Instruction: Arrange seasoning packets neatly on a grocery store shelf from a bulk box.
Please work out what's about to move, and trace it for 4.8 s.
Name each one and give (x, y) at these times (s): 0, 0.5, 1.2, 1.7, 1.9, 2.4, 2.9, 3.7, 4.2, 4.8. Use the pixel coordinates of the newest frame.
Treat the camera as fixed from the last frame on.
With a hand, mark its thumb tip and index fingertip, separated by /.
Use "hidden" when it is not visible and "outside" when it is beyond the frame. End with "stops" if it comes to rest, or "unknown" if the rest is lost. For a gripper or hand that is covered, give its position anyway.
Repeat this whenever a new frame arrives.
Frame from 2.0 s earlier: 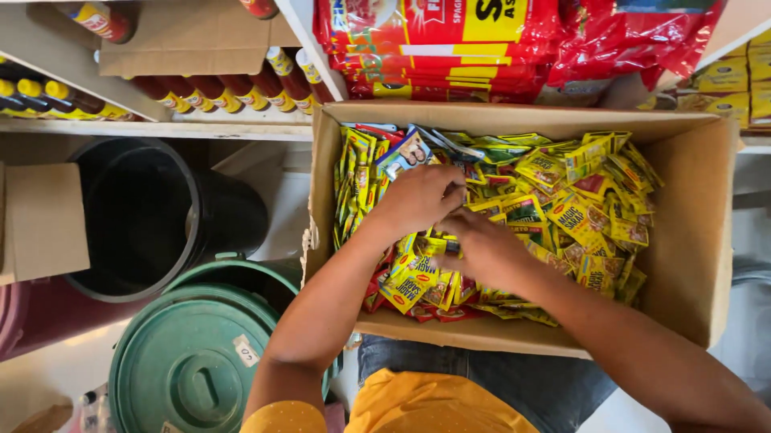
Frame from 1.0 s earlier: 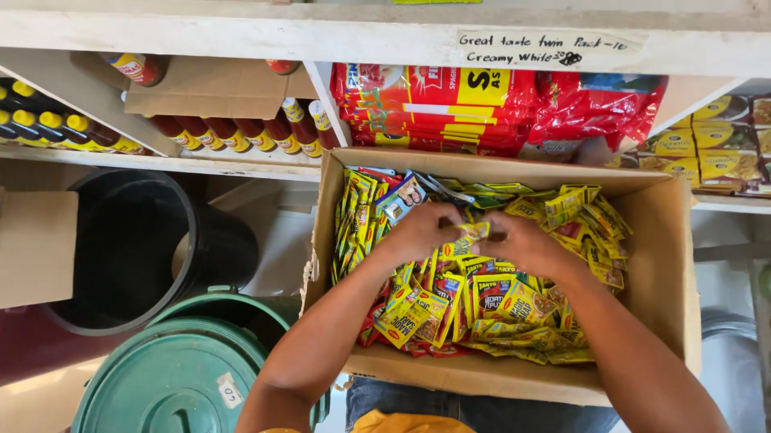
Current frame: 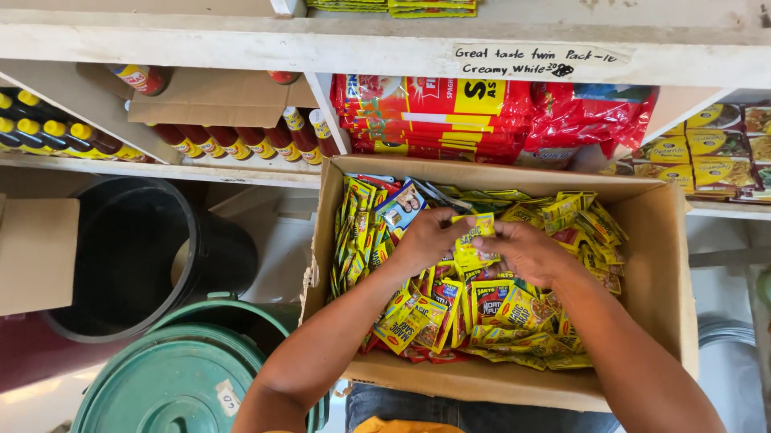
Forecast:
yellow Magic Sarap seasoning packet: (475, 238) (477, 222) (528, 152) outside outside outside outside stops
left hand: (473, 222)/(467, 235) (469, 229)/(450, 202) (505, 167)/(511, 154) outside outside outside outside (482, 186)/(473, 192) (453, 230)/(453, 224) (496, 297)/(495, 288)
right hand: (478, 242)/(468, 235) (497, 223)/(497, 212) (558, 157)/(552, 147) outside outside outside outside (486, 187)/(476, 182) (471, 243)/(471, 240) (513, 279)/(515, 279)

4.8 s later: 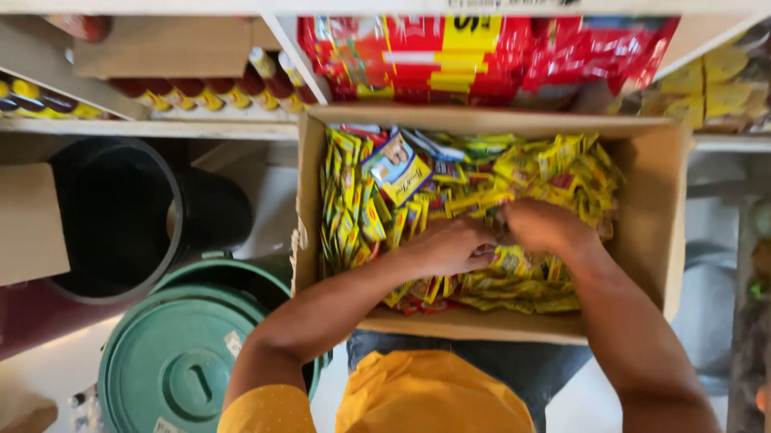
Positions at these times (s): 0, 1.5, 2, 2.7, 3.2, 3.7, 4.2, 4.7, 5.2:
yellow Magic Sarap seasoning packet: hidden (485, 199) (483, 181) (474, 177) (531, 121) outside outside outside outside
left hand: (492, 259)/(492, 248) (486, 191)/(474, 200) (482, 203)/(480, 193) (466, 186)/(464, 177) (514, 171)/(507, 137) outside outside outside outside
right hand: (511, 235)/(512, 234) (488, 216)/(473, 200) (486, 198)/(476, 188) (495, 178)/(494, 174) (557, 125)/(552, 114) outside outside outside outside

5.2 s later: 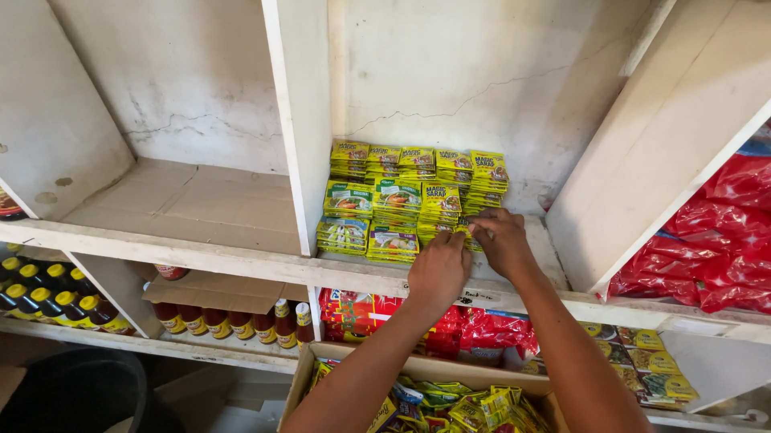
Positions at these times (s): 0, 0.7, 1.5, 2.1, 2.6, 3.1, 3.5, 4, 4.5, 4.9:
yellow Magic Sarap seasoning packet: hidden hidden hidden hidden outside (425, 408) (428, 404) (431, 387) (452, 375) (485, 268)
left hand: (465, 250)/(461, 243) (463, 346)/(465, 334) (431, 427)/(428, 419) (417, 424)/(416, 420) (409, 416)/(408, 411) (422, 421)/(420, 414) (425, 417)/(429, 409) (425, 396)/(416, 380) (440, 416)/(440, 379) (466, 296)/(475, 272)
right hand: (474, 231)/(473, 223) (475, 347)/(467, 342) (435, 427)/(439, 422) outside outside (428, 431)/(423, 425) (435, 411)/(428, 407) (443, 394)/(445, 380) (470, 377)/(467, 368) (510, 266)/(507, 257)

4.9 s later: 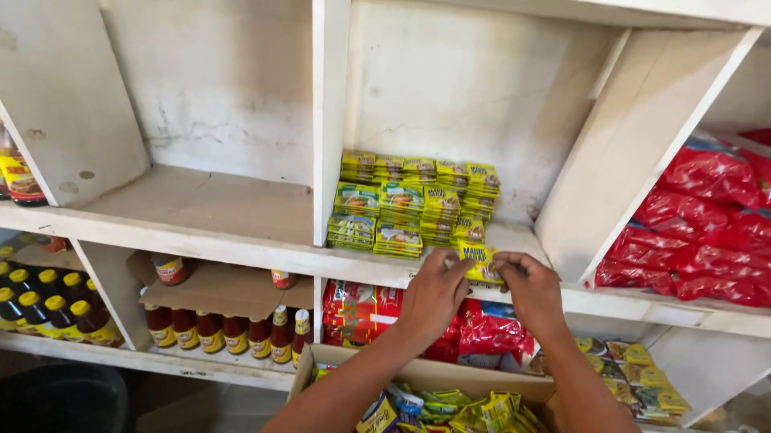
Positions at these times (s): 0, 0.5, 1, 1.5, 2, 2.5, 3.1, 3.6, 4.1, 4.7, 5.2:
yellow Magic Sarap seasoning packet: (479, 262) (479, 221) (474, 219) (471, 226) stops
yellow Magic Sarap seasoning packet: hidden hidden hidden hidden hidden hidden outside outside outside (450, 421) (471, 331)
left hand: (464, 284)/(472, 260) (463, 241)/(468, 228) (464, 238)/(462, 228) (467, 242)/(469, 229) (433, 416)/(433, 400) outside outside outside outside outside/(441, 419) (457, 363)/(462, 327)
right hand: (500, 263)/(497, 258) (495, 219)/(492, 217) (485, 220)/(483, 218) (496, 214)/(497, 208) (461, 425)/(459, 415) outside outside outside outside (464, 426)/(461, 423) (487, 335)/(481, 329)

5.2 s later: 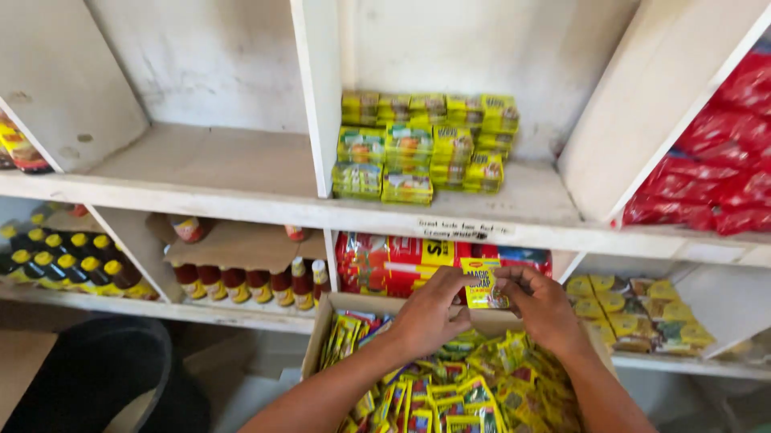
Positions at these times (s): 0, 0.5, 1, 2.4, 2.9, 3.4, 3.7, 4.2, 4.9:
yellow Magic Sarap seasoning packet: (483, 283) (498, 171) (497, 148) (483, 158) stops
left hand: (468, 316)/(473, 280) (488, 195)/(492, 176) (475, 166)/(473, 152) (462, 157)/(459, 145) (465, 157)/(461, 144) (499, 312)/(502, 297) (476, 391)/(471, 386) outside/(464, 428) (448, 372)/(448, 360)
right hand: (502, 284)/(495, 278) (514, 171)/(511, 169) (512, 149)/(509, 147) (482, 178)/(480, 155) (492, 169)/(492, 142) (509, 341)/(503, 328) (485, 402)/(482, 395) outside/(481, 427) (481, 388)/(478, 379)

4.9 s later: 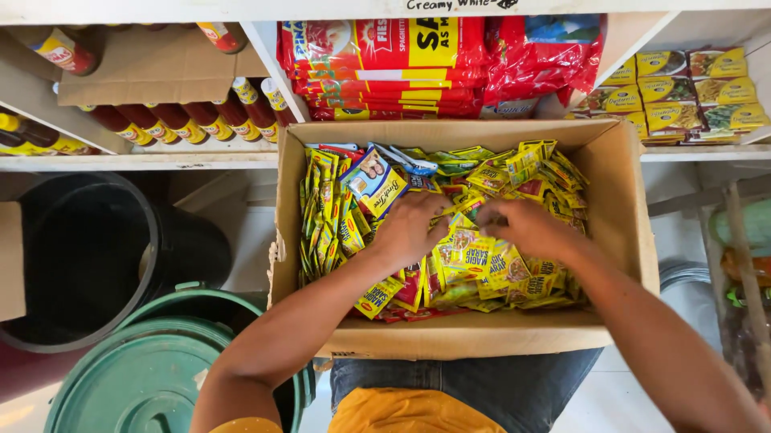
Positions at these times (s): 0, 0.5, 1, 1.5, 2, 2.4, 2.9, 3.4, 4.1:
yellow Magic Sarap seasoning packet: hidden hidden (470, 229) (463, 210) (459, 213) (457, 199) (463, 184) (537, 4) outside
left hand: (447, 223)/(446, 210) (454, 249)/(450, 241) (458, 240)/(456, 228) (453, 212)/(453, 214) (452, 204)/(448, 221) (446, 198)/(443, 198) (444, 198)/(447, 192) (505, 45)/(507, 16) outside
right hand: (484, 234)/(481, 223) (478, 235)/(483, 228) (473, 234)/(473, 222) (477, 202)/(468, 206) (467, 203)/(469, 212) (480, 198)/(479, 193) (492, 191)/(486, 189) (579, 20)/(569, 9) outside

